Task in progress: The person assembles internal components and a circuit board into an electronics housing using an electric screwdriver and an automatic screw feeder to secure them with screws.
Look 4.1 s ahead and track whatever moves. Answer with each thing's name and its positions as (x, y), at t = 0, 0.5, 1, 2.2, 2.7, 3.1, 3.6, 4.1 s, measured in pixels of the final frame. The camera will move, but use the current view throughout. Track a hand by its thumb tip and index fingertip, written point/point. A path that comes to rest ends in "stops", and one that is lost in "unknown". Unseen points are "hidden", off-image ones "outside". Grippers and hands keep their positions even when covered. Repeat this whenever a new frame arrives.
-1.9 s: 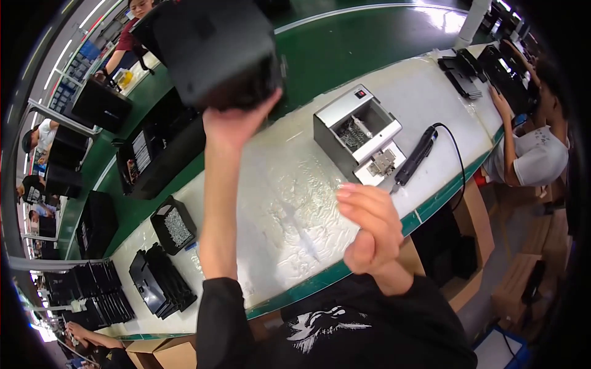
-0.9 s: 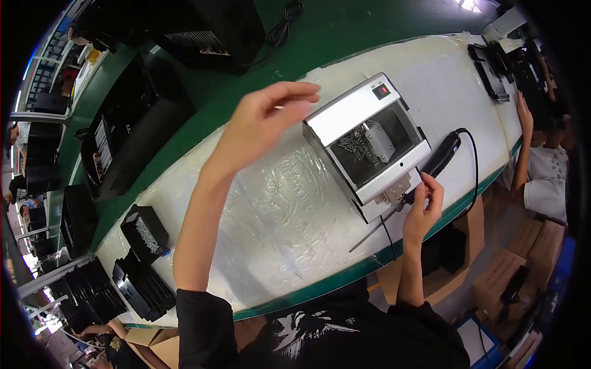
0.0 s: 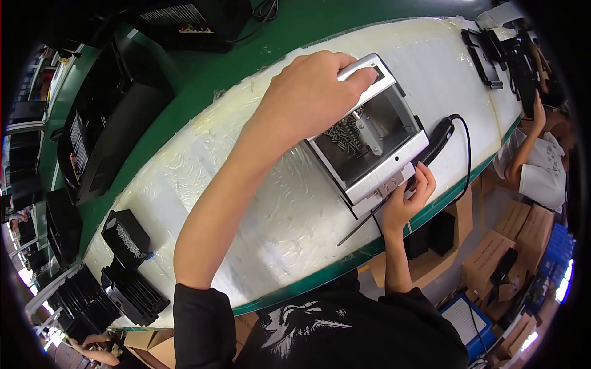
left hand: (370, 78)/(350, 76) (352, 111)/(388, 71) (385, 121)/(421, 118) (382, 116)/(413, 113) (389, 118)/(422, 115) (389, 118)/(420, 113) (383, 116)/(427, 116) (382, 115)/(419, 112)

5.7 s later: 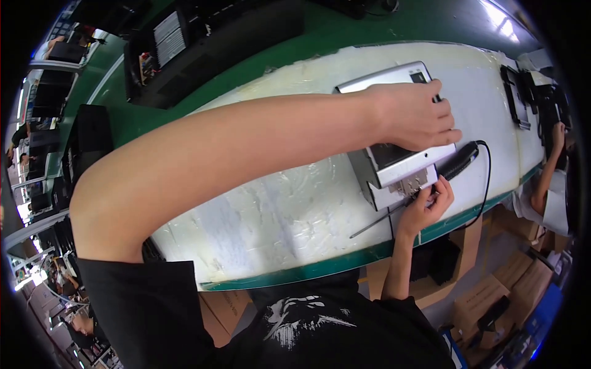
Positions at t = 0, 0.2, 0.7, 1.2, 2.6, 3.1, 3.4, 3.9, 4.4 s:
silver automatic screw feeder: (395, 148) (395, 148) (395, 148) (395, 148) (395, 148) (395, 148) (395, 148) (395, 148) (397, 132)
left hand: (425, 127)/(457, 129) (420, 123)/(455, 127) (415, 118)/(457, 125) (412, 120)/(455, 126) (409, 125)/(453, 127) (414, 124)/(455, 126) (416, 125)/(455, 126) (402, 115)/(425, 65) (387, 111)/(383, 75)
right hand: (429, 185)/(435, 179) (429, 185)/(435, 179) (431, 182)/(436, 178) (430, 183)/(435, 178) (431, 183)/(436, 180) (432, 183)/(437, 179) (432, 183)/(436, 180) (424, 191)/(442, 177) (446, 174)/(438, 148)

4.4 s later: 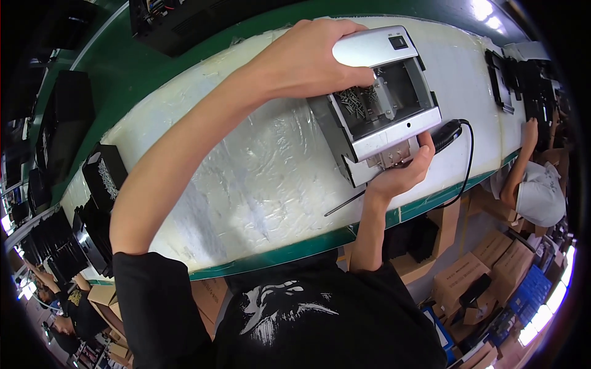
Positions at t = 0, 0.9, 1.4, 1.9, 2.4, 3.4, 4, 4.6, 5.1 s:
silver automatic screw feeder: (379, 101) (348, 102) (358, 123) (358, 128) (360, 126) (366, 125) (370, 119) (368, 118) (363, 115)
left hand: (368, 77)/(363, 41) (313, 112)/(278, 59) (356, 84)/(413, 47) (376, 95)/(432, 68) (369, 88)/(427, 67) (362, 84)/(398, 63) (354, 107)/(407, 66) (371, 86)/(415, 63) (363, 91)/(410, 65)
right hand: (431, 149)/(421, 123) (451, 77)/(422, 65) (450, 78)/(423, 62) (452, 85)/(425, 71) (455, 85)/(430, 67) (453, 86)/(432, 66) (454, 86)/(437, 69) (452, 89)/(437, 70) (454, 90)/(434, 74)

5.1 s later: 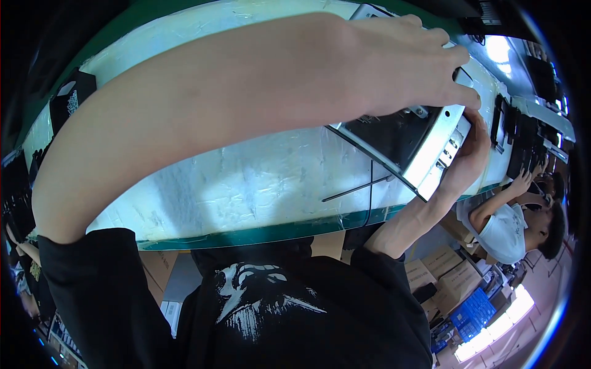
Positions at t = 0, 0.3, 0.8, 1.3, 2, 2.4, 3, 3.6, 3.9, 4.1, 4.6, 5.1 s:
silver automatic screw feeder: (406, 115) (409, 120) (418, 129) (397, 113) (381, 92) stops
black electric screwdriver: (358, 188) (358, 188) (358, 188) (358, 188) (435, 174) (506, 295) (511, 238) (501, 251) (502, 262) (505, 259) (502, 245) (518, 223)
left hand: (416, 94)/(467, 93) (411, 102)/(466, 72) (427, 103)/(478, 83) (437, 90)/(479, 98) (270, 135)/(278, 113) (260, 155)/(273, 146) stops
right hand: (482, 125)/(467, 103) (482, 128)/(464, 106) (479, 138)/(458, 115) (443, 134)/(425, 120) (432, 162)/(444, 160) (507, 348)/(519, 324) unknown

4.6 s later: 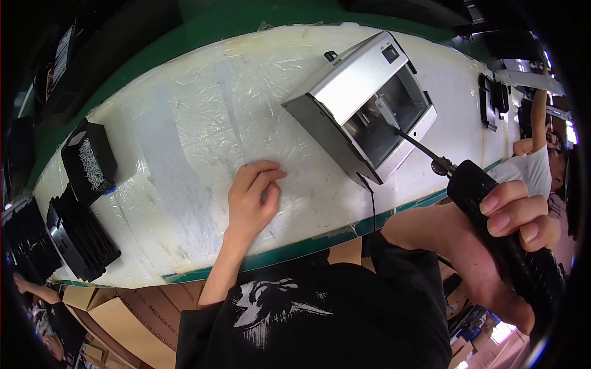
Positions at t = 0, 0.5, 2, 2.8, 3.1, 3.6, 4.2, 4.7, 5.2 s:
black electric screwdriver: (494, 217) (499, 194) (538, 285) (511, 306) (508, 307) (507, 294) (498, 295) (480, 280) (457, 216)
small silver screw: hidden hidden hidden (378, 208) (386, 184) (387, 210) (292, 277) (258, 283) hidden
left hand: (270, 182)/(280, 175) (271, 184)/(281, 176) (284, 185)/(283, 170) (369, 201)/(383, 192) (357, 132)/(367, 124) (367, 222)/(394, 192) (287, 281)/(287, 265) (256, 288)/(237, 259) (270, 279)/(243, 278)
right hand: (503, 341)/(527, 239) (537, 312)/(541, 200) unknown

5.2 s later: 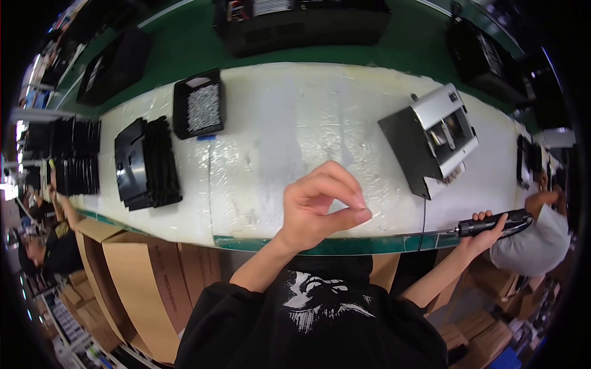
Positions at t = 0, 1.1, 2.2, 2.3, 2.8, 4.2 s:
silver automatic screw feeder: (431, 140) (431, 140) (431, 140) (431, 140) (431, 140) (444, 147)
black electric screwdriver: (489, 225) (467, 193) (462, 186) (472, 191) stops
left hand: (364, 219)/(356, 199) (170, 139)/(168, 132) (168, 66)/(170, 57) (213, 70)/(217, 56) (389, 159)/(372, 108) (480, 125)/(456, 112)
right hand: (505, 214)/(497, 211) (471, 181)/(480, 189) (462, 182)/(477, 187) (467, 184)/(484, 185) stops

